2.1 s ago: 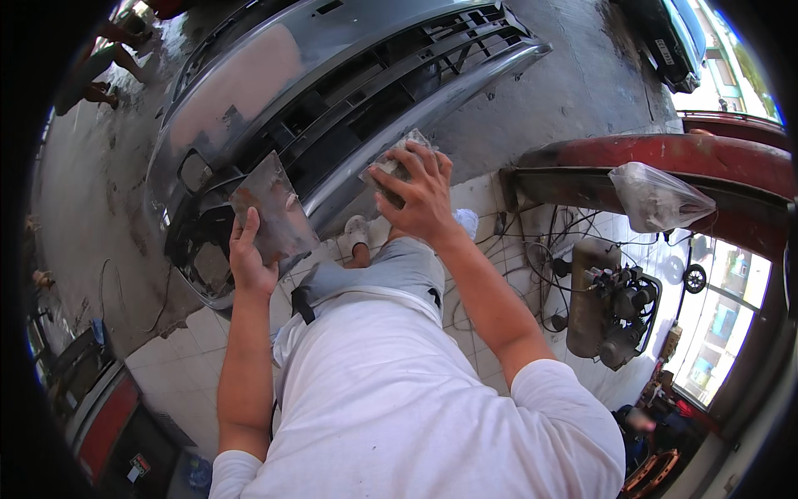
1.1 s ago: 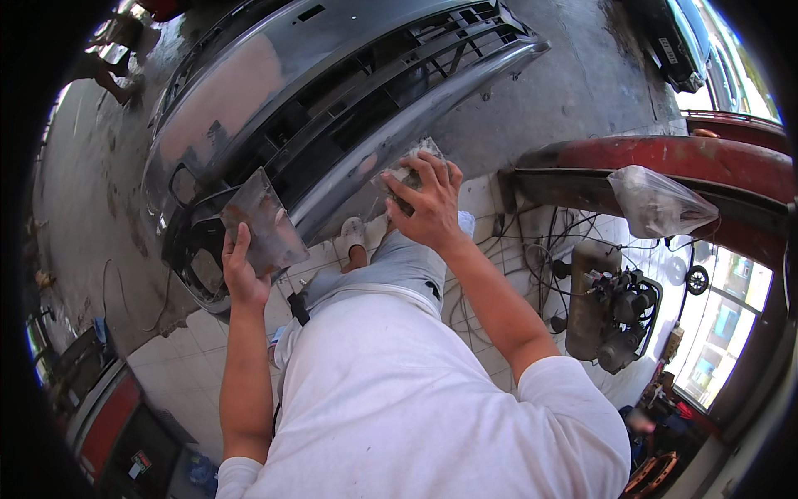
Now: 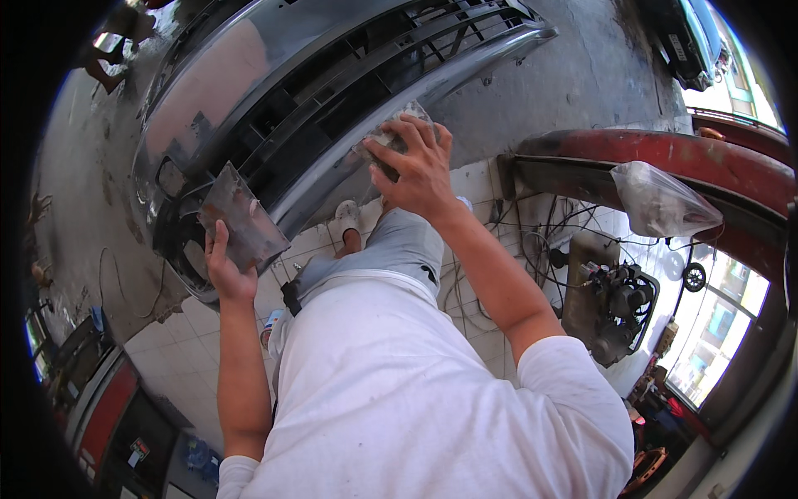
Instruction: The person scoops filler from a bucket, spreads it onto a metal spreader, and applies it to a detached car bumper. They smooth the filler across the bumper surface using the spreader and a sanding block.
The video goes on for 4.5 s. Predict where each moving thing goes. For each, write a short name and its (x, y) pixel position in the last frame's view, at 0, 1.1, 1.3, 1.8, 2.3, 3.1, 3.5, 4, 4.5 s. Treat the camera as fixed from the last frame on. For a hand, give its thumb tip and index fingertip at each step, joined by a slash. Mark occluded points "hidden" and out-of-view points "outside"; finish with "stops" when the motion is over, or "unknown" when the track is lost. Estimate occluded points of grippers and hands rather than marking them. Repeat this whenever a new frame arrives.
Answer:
small metal filler spreader: (394, 140) (409, 171) (440, 139) (441, 108) (449, 101) (449, 107) (437, 114) (430, 146) (412, 138)
left hand: (218, 223)/(219, 207) (215, 225)/(218, 209) (216, 225)/(217, 208) (214, 226)/(214, 211) (210, 230)/(208, 218) (211, 227)/(209, 215) (208, 231)/(206, 220) (211, 228)/(210, 215) (211, 231)/(211, 214)
right hand: (376, 172)/(368, 149) (394, 198)/(389, 177) (424, 167)/(418, 143) (427, 136)/(420, 113) (436, 130)/(429, 108) (436, 135)/(429, 113) (425, 148)/(417, 125) (417, 172)/(410, 151) (399, 173)/(391, 150)

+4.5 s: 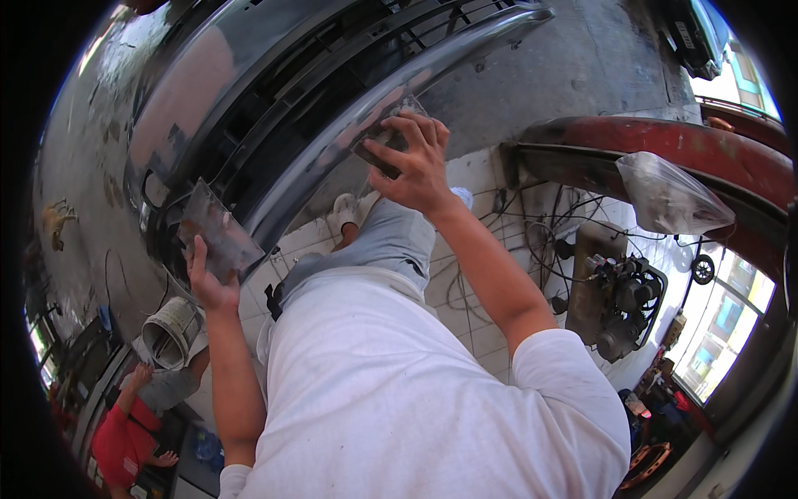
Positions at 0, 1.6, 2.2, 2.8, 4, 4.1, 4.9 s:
large metal filler plate: (219, 232) (219, 234) (217, 246) (215, 243) stops
small metal filler spreader: (390, 133) (352, 168) (342, 177) (363, 148) (383, 130) (383, 127) (418, 113)
left hand: (194, 238)/(196, 221) (194, 241)/(197, 224) (196, 252)/(199, 234) (194, 249)/(199, 229) (191, 252)/(195, 233) (191, 251)/(194, 232) (189, 250)/(189, 237)
right hand: (378, 171)/(368, 148) (343, 202)/(333, 179) (333, 204)/(321, 182) (351, 179)/(338, 152) (371, 164)/(361, 137) (372, 164)/(361, 138) (409, 143)/(400, 118)

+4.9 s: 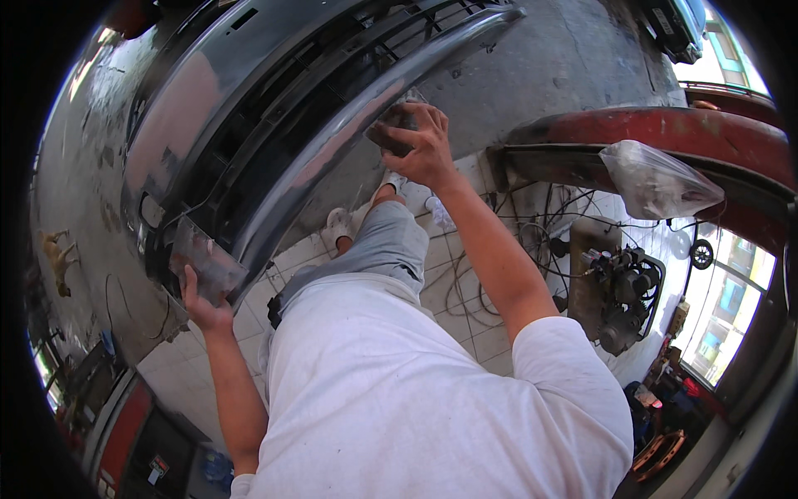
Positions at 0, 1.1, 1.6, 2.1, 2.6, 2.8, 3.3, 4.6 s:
large metal filler plate: (206, 262) (203, 260) (203, 262) (206, 260) (252, 213) (252, 223) (220, 240) (218, 248)
small metal filler spreader: (397, 122) (408, 98) (397, 105) (392, 114) (330, 255) (361, 205) (374, 124) (368, 184)
left hand: (186, 268)/(186, 255) (184, 266)/(185, 253) (185, 266)/(184, 253) (186, 266)/(186, 252) (220, 229)/(218, 209) (218, 238)/(216, 212) (197, 251)/(195, 235) (198, 256)/(196, 241)
right hand: (390, 152)/(379, 128) (400, 126)/(392, 101) (392, 135)/(381, 109) (385, 142)/(376, 117) (343, 298)/(313, 242) (367, 244)/(346, 218) (369, 153)/(357, 129) (362, 205)/(349, 184)

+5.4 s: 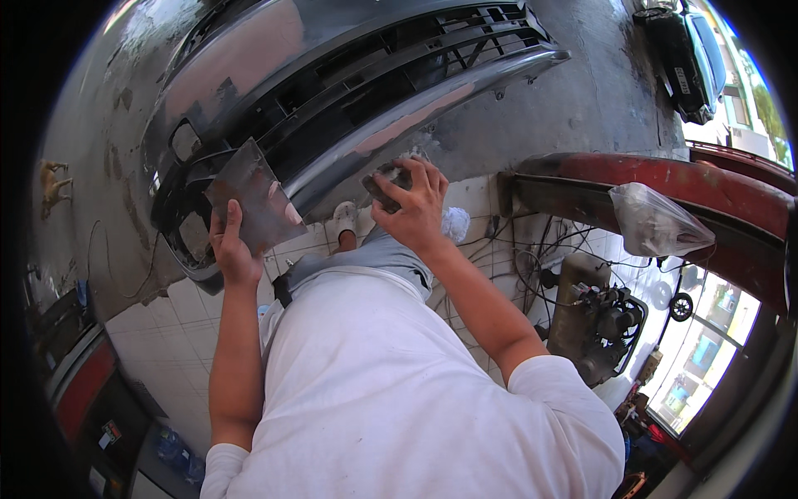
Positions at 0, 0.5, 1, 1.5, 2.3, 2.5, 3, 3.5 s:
large metal filler plate: (254, 198) (259, 197) (308, 179) (252, 173) (225, 246) (236, 257) (338, 254) (406, 398)
small metal filler spreader: (390, 182) (373, 173) (381, 218) (515, 97) (351, 184) (297, 247) (435, 254) (453, 350)
left hand: (230, 204)/(233, 190) (232, 202)/(235, 192) (276, 182)/(280, 160) (222, 179)/(232, 155) (199, 262)/(202, 240) (214, 272)/(215, 251) (337, 271)/(326, 250) (401, 405)/(386, 399)
right hand: (381, 205)/(375, 181) (361, 200)/(356, 175) (376, 252)/(371, 205) (519, 92)/(526, 89) (353, 181)/(365, 158) (317, 265)/(309, 238) (456, 270)/(416, 248) (470, 346)/(436, 357)

